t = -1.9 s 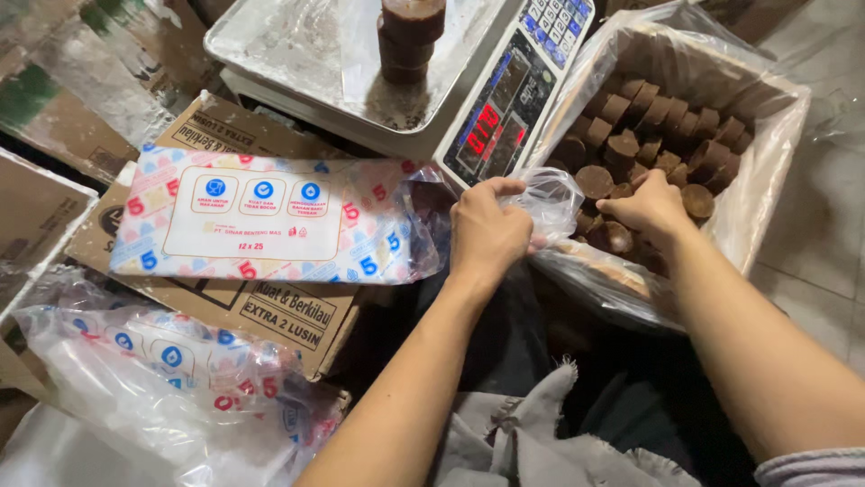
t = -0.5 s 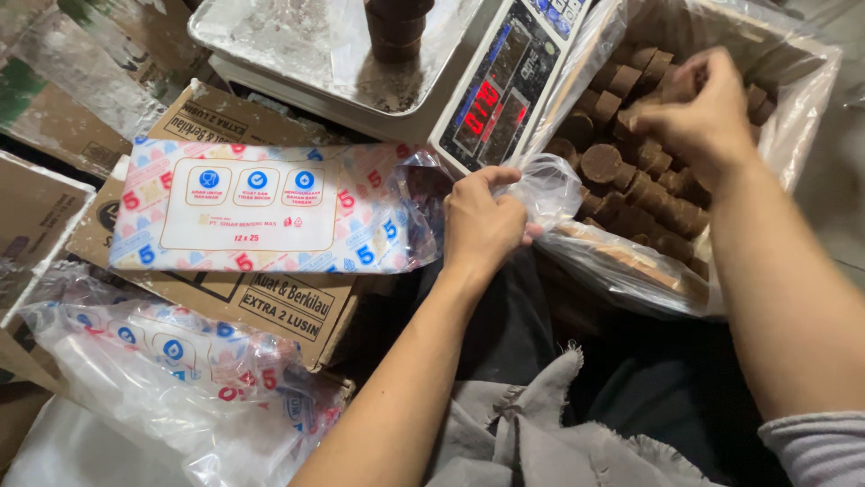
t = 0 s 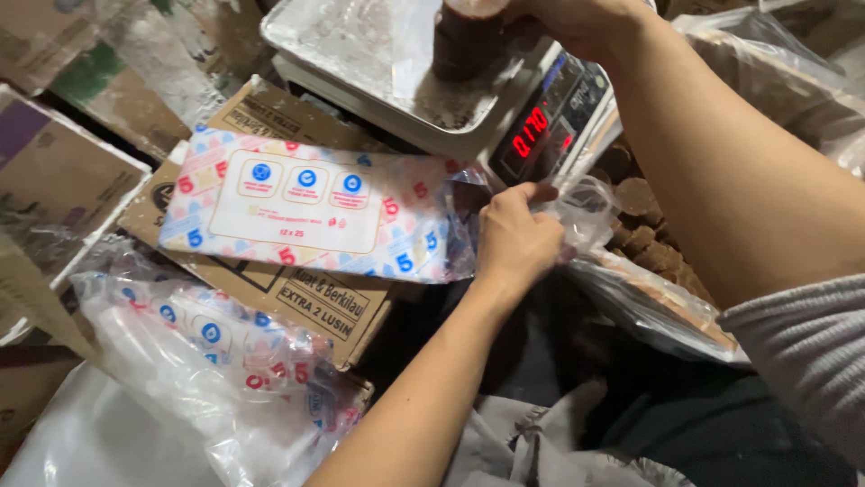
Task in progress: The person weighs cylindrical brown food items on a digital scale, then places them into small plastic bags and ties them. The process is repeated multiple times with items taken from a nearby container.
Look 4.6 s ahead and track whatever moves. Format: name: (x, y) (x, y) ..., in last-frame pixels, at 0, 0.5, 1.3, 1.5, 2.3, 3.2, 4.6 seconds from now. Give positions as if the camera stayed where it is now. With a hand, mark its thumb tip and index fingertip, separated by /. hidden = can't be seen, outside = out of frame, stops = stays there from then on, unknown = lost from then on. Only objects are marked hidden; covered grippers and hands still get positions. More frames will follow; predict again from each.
small clear plastic bag: (584, 212) (582, 207) (580, 210) (581, 210) (576, 213) (631, 232) (622, 226)
stack of dark brown discs: (611, 70) (519, 9) (496, 13) stops
brown disc: hidden hidden hidden hidden hidden (651, 170) outside
left hand: (544, 212)/(548, 181) (539, 213)/(548, 186) (540, 214)/(554, 192) (539, 217)/(553, 193) (530, 223)/(547, 203) (613, 226)/(609, 215) (611, 231)/(604, 218)
right hand: (490, 13)/(487, 16) (524, 17)/outside (643, 164)/(644, 144) (645, 197)/(649, 179) (644, 218)/(651, 208) (651, 168)/(670, 167) outside

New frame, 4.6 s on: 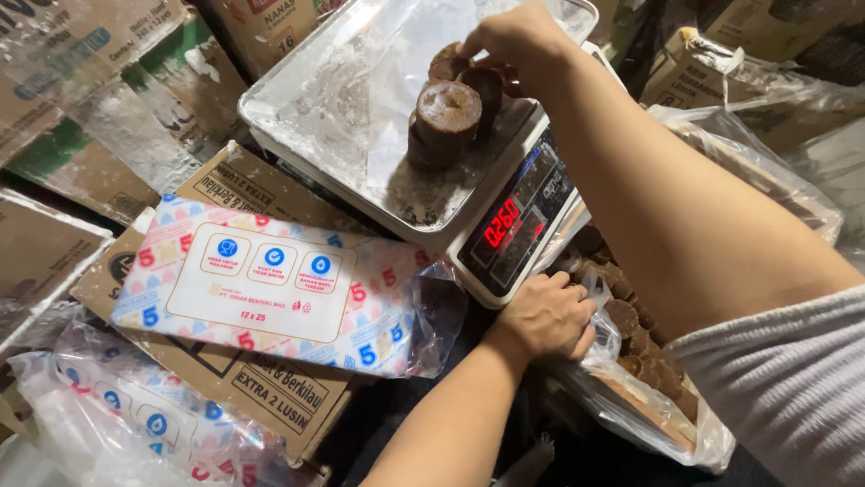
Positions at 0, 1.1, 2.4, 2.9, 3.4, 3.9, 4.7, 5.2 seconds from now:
small clear plastic bag: (600, 322) (605, 318) (579, 316) (566, 306) (563, 304) (559, 292) (568, 302) (590, 310)
brown disc: hidden hidden hidden hidden hidden (443, 102) (542, 85) (570, 133)
left hand: (589, 327)/(583, 310) (567, 328)/(573, 301) (525, 319)/(537, 290) (516, 308)/(529, 279) (510, 305)/(522, 276) (509, 297)/(520, 264) (519, 302)/(534, 273) (538, 314)/(557, 283)
right hand: (463, 48)/(471, 51) (609, 228)/(629, 150) (625, 305)/(644, 292) (686, 288)/(696, 276) (643, 243)/(671, 212) (430, 146)/(428, 64) (534, 119)/(527, 37) (564, 166)/(566, 86)

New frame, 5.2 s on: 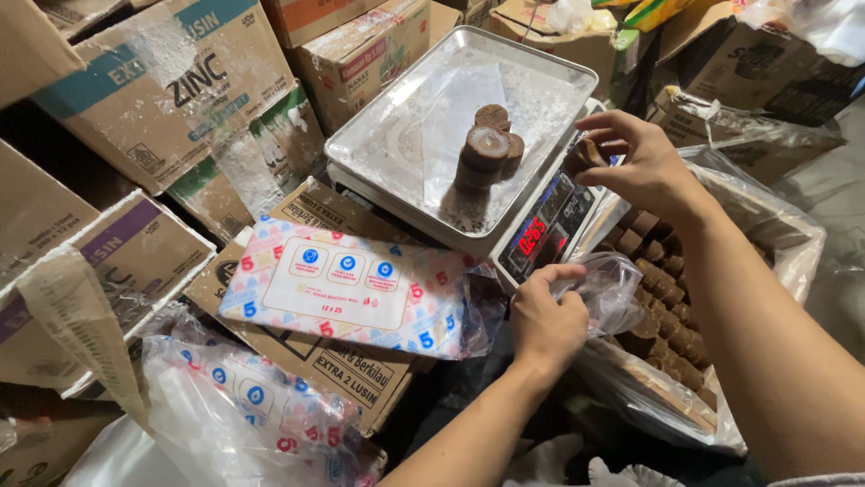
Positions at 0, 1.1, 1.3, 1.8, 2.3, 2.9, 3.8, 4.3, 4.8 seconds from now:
small clear plastic bag: (608, 291) (598, 287) (598, 287) (557, 235) (568, 237) (583, 248) (580, 259) (589, 291) (593, 296)
brown disc: (492, 119) (492, 119) (492, 119) (499, 115) (626, 165) hidden hidden hidden hidden
brown disc: hidden hidden hidden hidden hidden (635, 245) (522, 121) (516, 127) (516, 127)
left hand: (566, 295)/(580, 272) (558, 292)/(573, 271) (554, 289)/(568, 270) (507, 241)/(521, 220) (521, 238)/(533, 220) (536, 246)/(549, 226) (530, 257)/(544, 238) (541, 289)/(558, 268) (545, 295)/(563, 274)
right hand: (580, 183)/(579, 125) (652, 252)/(665, 232) (602, 187)/(609, 168) (494, 132)/(508, 100) (618, 165)/(649, 151) (626, 241)/(647, 240) (546, 112)/(544, 110) (567, 125)/(560, 115) (555, 150)/(544, 92)

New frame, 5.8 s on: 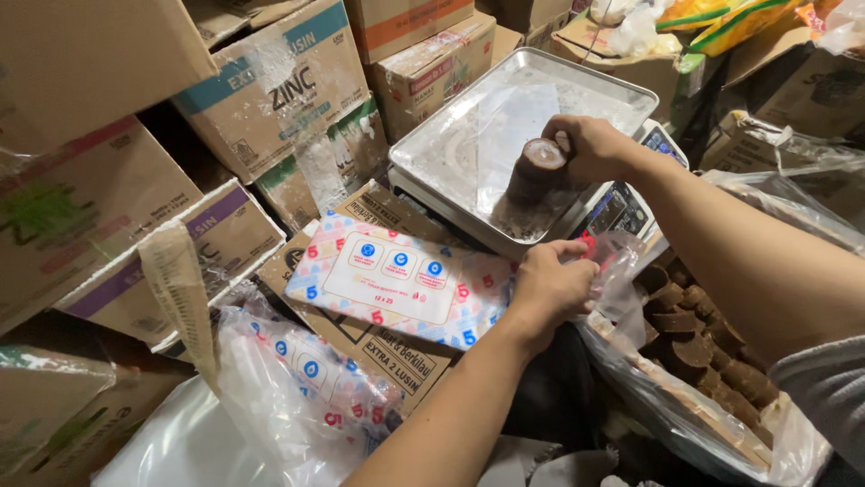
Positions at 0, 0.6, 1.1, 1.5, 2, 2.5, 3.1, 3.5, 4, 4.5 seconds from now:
small clear plastic bag: (616, 277) (673, 280) (641, 301) (608, 319) (606, 318) (626, 320) (711, 298) (700, 296) (711, 309) (736, 287)
stack of brown discs with pale top: (537, 170) (537, 170) (537, 170) (533, 170) (555, 167) (684, 213) (797, 190) (840, 207) (781, 222) (736, 244)
stack of dark brown discs: (570, 156) (689, 199) hidden hidden hidden hidden hidden hidden hidden hidden
left hand: (595, 268)/(592, 250) (657, 242)/(657, 219) (647, 261)/(631, 200) (605, 290)/(584, 239) (602, 287)/(593, 250) (645, 269)/(631, 214) (767, 246)/(765, 176) (753, 245)/(744, 177) (762, 252)/(768, 194) (757, 265)/(756, 199)
right hand: (564, 176)/(550, 143) (669, 221)/(661, 174) (674, 200)/(654, 152) (512, 205)/(525, 120) (532, 189)/(556, 130) (655, 253)/(671, 183) (766, 224)/(804, 154) outside (802, 220)/(808, 176) (790, 248)/(805, 211)

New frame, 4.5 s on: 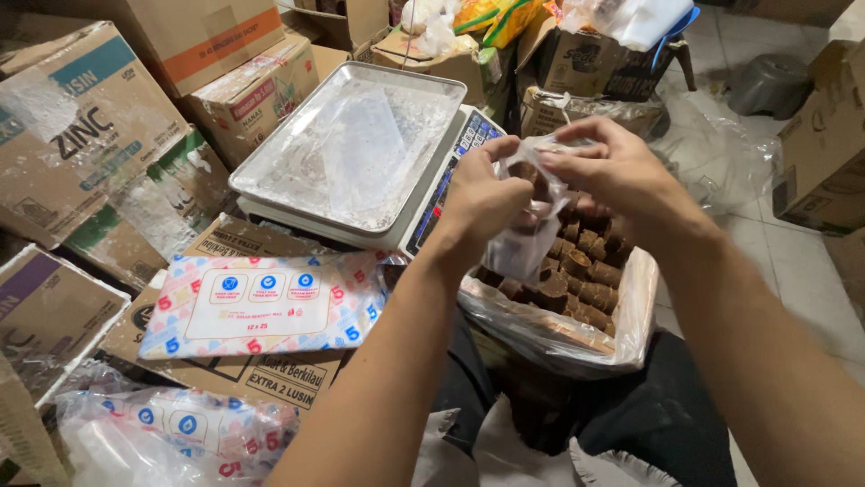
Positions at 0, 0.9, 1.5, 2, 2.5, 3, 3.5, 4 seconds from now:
small clear plastic bag: (527, 216) (550, 266) (549, 252) (551, 250) (507, 277) (547, 240) (647, 190) (514, 257)
left hand: (526, 192)/(519, 146) (517, 238)/(506, 232) (559, 206)/(526, 176) (567, 201)/(581, 225) (557, 252)/(551, 266) (570, 229)/(574, 227) (585, 160)/(585, 168) (511, 222)/(512, 222)
right hand: (547, 175)/(553, 147) (594, 235)/(575, 219) (548, 210)/(559, 228) (556, 123)/(580, 103) (588, 253)/(578, 238) (618, 221)/(597, 227) (561, 200)/(540, 195) (527, 233)/(522, 239)

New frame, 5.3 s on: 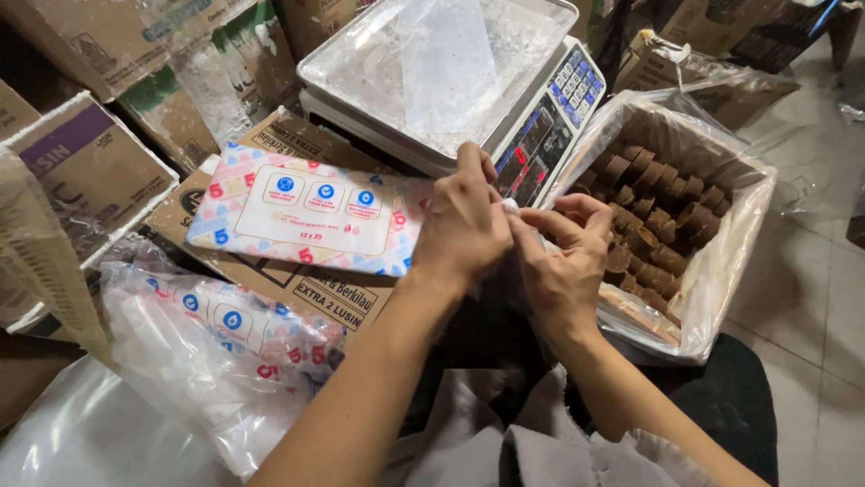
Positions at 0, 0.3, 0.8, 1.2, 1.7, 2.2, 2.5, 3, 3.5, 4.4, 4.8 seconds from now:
small clear plastic bag: (507, 264) (515, 261) (514, 262) (528, 269) (534, 253) (603, 252) (726, 239) outside hidden hidden hidden
left hand: (502, 199)/(487, 175) (503, 203)/(489, 193) (509, 211)/(508, 209) (523, 204)/(526, 199) (545, 226)/(553, 184) (586, 225)/(610, 204) (715, 222)/(743, 200) (804, 302)/(817, 270) (757, 283)/(764, 257) (624, 240)/(629, 218) (448, 218)/(427, 192)
right hand: (512, 221)/(520, 217) (527, 215)/(511, 206) (528, 222)/(526, 202) (523, 228)/(526, 214) (548, 201)/(541, 197) (631, 176)/(621, 215) (809, 174)/(779, 234) outside (813, 276)/(804, 282) (660, 224)/(650, 222) (462, 233)/(456, 232)

